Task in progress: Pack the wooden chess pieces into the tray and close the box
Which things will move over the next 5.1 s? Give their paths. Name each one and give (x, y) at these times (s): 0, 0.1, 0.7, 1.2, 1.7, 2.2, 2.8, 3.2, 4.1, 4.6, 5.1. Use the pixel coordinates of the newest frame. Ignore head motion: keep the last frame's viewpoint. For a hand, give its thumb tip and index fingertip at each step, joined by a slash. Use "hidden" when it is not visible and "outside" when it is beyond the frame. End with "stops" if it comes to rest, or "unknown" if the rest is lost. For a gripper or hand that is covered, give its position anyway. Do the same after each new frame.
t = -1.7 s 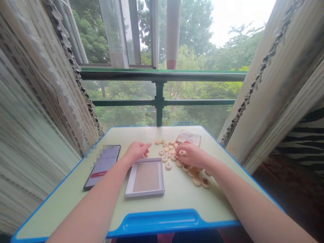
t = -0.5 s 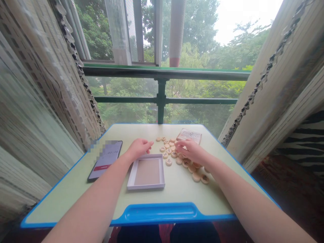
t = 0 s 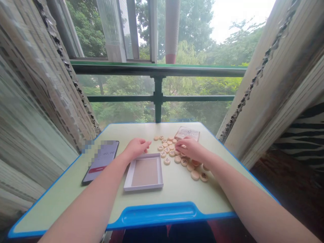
round wooden chess piece: (178, 159) (178, 159) (178, 159) (176, 160) (175, 166) stops
left hand: (152, 143)/(149, 149) (152, 143)/(149, 149) (150, 154)/(152, 155) (150, 154)/(151, 155) (150, 153)/(152, 155) (151, 153)/(152, 155) (151, 154)/(152, 156) (149, 154)/(152, 156) (150, 154)/(152, 156) stops
right hand: (177, 147)/(176, 149) (178, 147)/(176, 148) (178, 150)/(175, 150) (178, 160)/(178, 160) (176, 154)/(178, 159) (180, 154)/(179, 154) (179, 156)/(178, 156) (179, 157)/(177, 155) (175, 151)/(177, 156) (174, 150)/(170, 152) (173, 150)/(170, 151)

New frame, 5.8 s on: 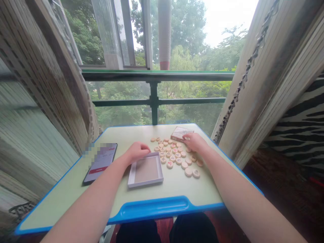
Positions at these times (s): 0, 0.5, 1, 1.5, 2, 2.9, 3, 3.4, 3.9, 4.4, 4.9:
printed chess box lid: (182, 134) (164, 126) (135, 132) (137, 134) (136, 132) stops
left hand: (147, 152)/(150, 154) (151, 135)/(153, 137) (129, 132)/(130, 138) (133, 140)/(130, 132) (137, 141)/(136, 137) (152, 153)/(152, 153) (152, 154)/(152, 154) (153, 154)/(153, 155) (152, 149)/(154, 149) (150, 160)/(158, 156) (152, 156)/(157, 152)
right hand: (185, 139)/(183, 138) (174, 137)/(168, 136) (173, 141)/(169, 143) (170, 147)/(168, 148) (168, 148)/(168, 149) (193, 147)/(198, 150) (192, 150)/(197, 151) (184, 148)/(187, 146) (185, 151)/(183, 144) (187, 146)/(184, 143) (186, 151)/(185, 148)

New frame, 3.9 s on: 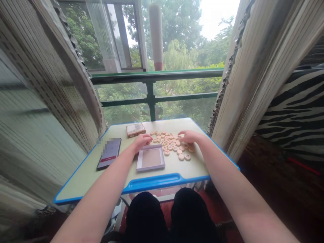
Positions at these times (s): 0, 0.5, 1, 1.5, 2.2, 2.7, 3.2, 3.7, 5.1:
left hand: (151, 138)/(153, 139) (150, 147)/(157, 144) (151, 144)/(155, 141) (152, 146)/(156, 144) (154, 147)/(157, 145) (155, 145)/(156, 143) (155, 143)/(156, 142) stops
right hand: (179, 139)/(178, 134) (181, 135)/(179, 133) (180, 139)/(180, 137) (181, 137)/(181, 139) (180, 140)/(178, 140) (181, 139)/(178, 138) (177, 139)/(179, 142) (175, 140)/(174, 140) (174, 141)/(175, 141)

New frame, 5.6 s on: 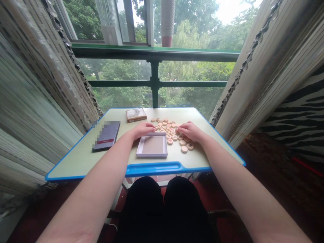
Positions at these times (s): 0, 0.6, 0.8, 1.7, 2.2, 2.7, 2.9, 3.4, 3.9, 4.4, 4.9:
right hand: (178, 128)/(176, 131) (181, 125)/(178, 125) (179, 128)/(179, 128) (190, 129)/(190, 130) (188, 140)/(189, 132) (186, 140)/(185, 135) (185, 139)/(185, 135) (184, 135)/(185, 137) (192, 138)/(194, 136) (196, 143)/(196, 141) (191, 139)/(196, 141)

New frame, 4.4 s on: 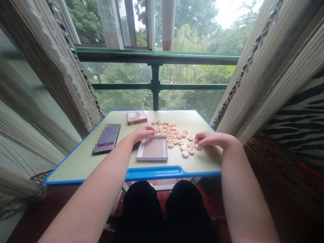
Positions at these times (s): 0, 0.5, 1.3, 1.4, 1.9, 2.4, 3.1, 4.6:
right hand: (197, 147)/(197, 144) (192, 142)/(197, 145) (181, 149)/(184, 146) (181, 149)/(184, 147) (182, 148)/(182, 145) (180, 140)/(180, 142) (186, 157)/(185, 152) (176, 129)/(173, 131)

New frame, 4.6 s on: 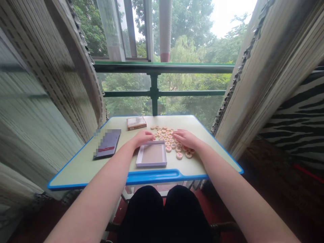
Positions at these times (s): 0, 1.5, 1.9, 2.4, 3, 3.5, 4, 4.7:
right hand: (173, 134)/(171, 136) (174, 138)/(170, 136) (180, 134)/(175, 134) (177, 135)/(174, 136) (184, 130)/(179, 128) (171, 128)/(167, 126) (167, 132)/(163, 132) (170, 128)/(164, 129)

